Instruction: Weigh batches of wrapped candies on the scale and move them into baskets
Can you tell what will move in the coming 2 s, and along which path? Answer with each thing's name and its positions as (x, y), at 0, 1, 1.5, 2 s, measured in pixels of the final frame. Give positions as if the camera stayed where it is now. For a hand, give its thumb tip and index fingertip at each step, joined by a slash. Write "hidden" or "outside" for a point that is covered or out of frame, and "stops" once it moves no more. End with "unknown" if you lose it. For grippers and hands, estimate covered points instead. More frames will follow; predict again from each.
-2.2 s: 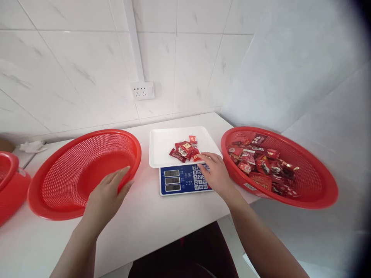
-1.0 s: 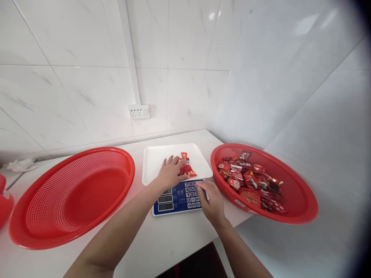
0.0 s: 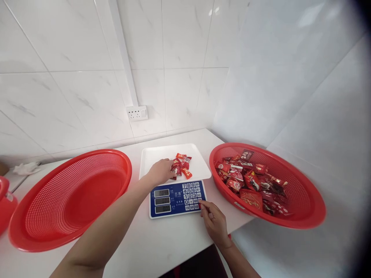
handful of dark red and gold candies: (173, 169) (110, 187) (110, 187) hidden
handful of red wrapped candies: (178, 165) (177, 165) (162, 159) hidden
left hand: (176, 174)/(172, 172) (182, 173)/(183, 162) (166, 159)/(161, 162) (144, 169)/(139, 161)

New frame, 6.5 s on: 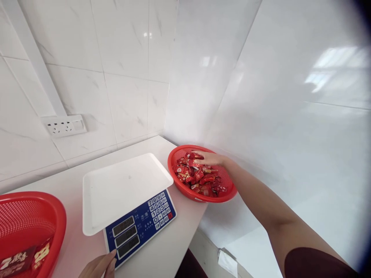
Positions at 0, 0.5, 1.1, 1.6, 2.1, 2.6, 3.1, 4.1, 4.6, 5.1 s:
large red candy packet with yellow print: hidden hidden (200, 153) (116, 198) (116, 198) (116, 198) (116, 198) (116, 198) (116, 198) (115, 190)
yellow and red candy packet: hidden hidden (196, 159) (148, 180) (148, 186) (146, 185) hidden hidden hidden hidden
pair of small red candy packets: hidden hidden hidden hidden hidden hidden hidden (186, 164) (141, 184) (147, 185)
right hand: (194, 161)/(189, 153) (208, 181)/(203, 176) (198, 154)/(198, 156) (159, 160)/(156, 162) (157, 183)/(144, 183) (156, 183)/(144, 186) (192, 155)/(186, 150) (184, 164)/(186, 167) (143, 178)/(141, 176) (118, 196)/(111, 185)

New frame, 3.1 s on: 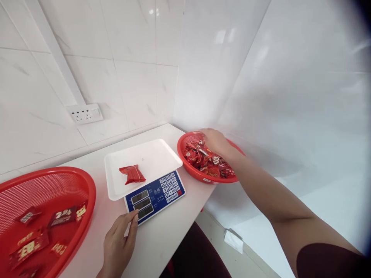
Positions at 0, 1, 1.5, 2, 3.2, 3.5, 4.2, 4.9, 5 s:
large red candy packet with yellow print: (132, 174) (132, 174) (132, 174) (131, 168) (139, 161) stops
pair of small red candy packets: hidden (194, 146) (153, 163) (160, 164) stops
red candy packet with pale lettering: hidden hidden hidden hidden hidden hidden (207, 148) (186, 146) (172, 155)
red patterned candy packet: hidden hidden hidden hidden hidden hidden hidden (191, 160) (183, 173)
right hand: (201, 139)/(195, 134) (192, 146)/(194, 149) (154, 159)/(153, 157) (134, 172)/(127, 163) (166, 147)/(163, 136) (202, 157)/(197, 150) (206, 150)/(206, 151) (184, 153)/(186, 156) (172, 163)/(176, 165)

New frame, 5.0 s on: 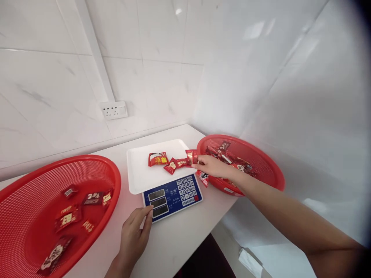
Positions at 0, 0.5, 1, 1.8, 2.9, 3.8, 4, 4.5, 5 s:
red candy packet with pale lettering: (192, 157) (161, 172) stops
red patterned candy packet: (203, 178) (197, 196) (173, 229) (172, 227) (175, 228) (167, 220) (167, 221) (171, 223) (179, 236)
small red wrapped candy: hidden hidden hidden hidden hidden (228, 162) (227, 156) (171, 168) (171, 168)
left hand: (150, 215)/(154, 209) (158, 223)/(160, 213) (177, 235)/(178, 221) (176, 234)/(173, 219) (178, 233)/(174, 241) (170, 223)/(169, 218) (171, 223)/(170, 221) (174, 225)/(172, 229) (184, 244)/(177, 247)
right hand: (191, 165)/(196, 168) (190, 178)/(185, 173) (177, 227)/(172, 217) (177, 225)/(174, 225) (177, 227)/(178, 232) (230, 168)/(227, 167) (228, 159)/(225, 158) (183, 161)/(178, 152) (180, 239)/(182, 239)

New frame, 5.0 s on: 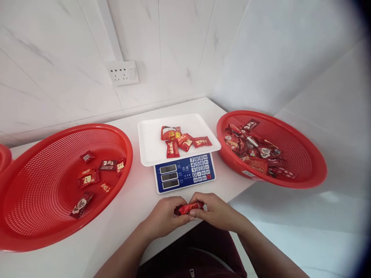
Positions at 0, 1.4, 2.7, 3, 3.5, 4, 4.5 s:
red plastic basket: (3, 157) (3, 157) (3, 157) (7, 181) (49, 175) (48, 177) (55, 173)
pair of small red candy packets: (198, 141) (198, 141) (198, 141) (198, 141) (196, 141) (187, 137) (95, 156)
left hand: (194, 216)/(186, 216) (177, 194)/(178, 194) (56, 180)/(24, 174) (83, 182)/(72, 181) (82, 196)/(83, 202) (80, 201)/(83, 203) (80, 201)/(81, 204)
right hand: (191, 211)/(191, 211) (247, 173)/(249, 158) (188, 204)/(183, 203) (189, 203)/(184, 204) (198, 144)/(193, 134) (186, 142)/(185, 128) (101, 139)/(110, 107)

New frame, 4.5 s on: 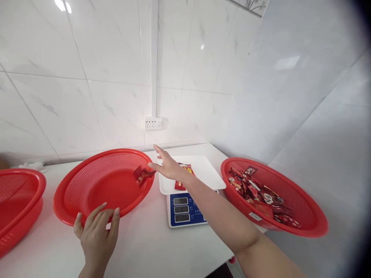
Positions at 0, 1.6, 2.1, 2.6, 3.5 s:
red plastic basket: (106, 185) (118, 172) stops
pair of small red candy packets: (144, 175) (107, 184) stops
handful of dark red wrapped candies: hidden hidden (251, 181) (269, 172) (193, 172)
right hand: (149, 164)/(154, 145) (205, 164)/(206, 148) (254, 190)/(245, 179) (269, 179)/(265, 171) (195, 168)/(195, 159)

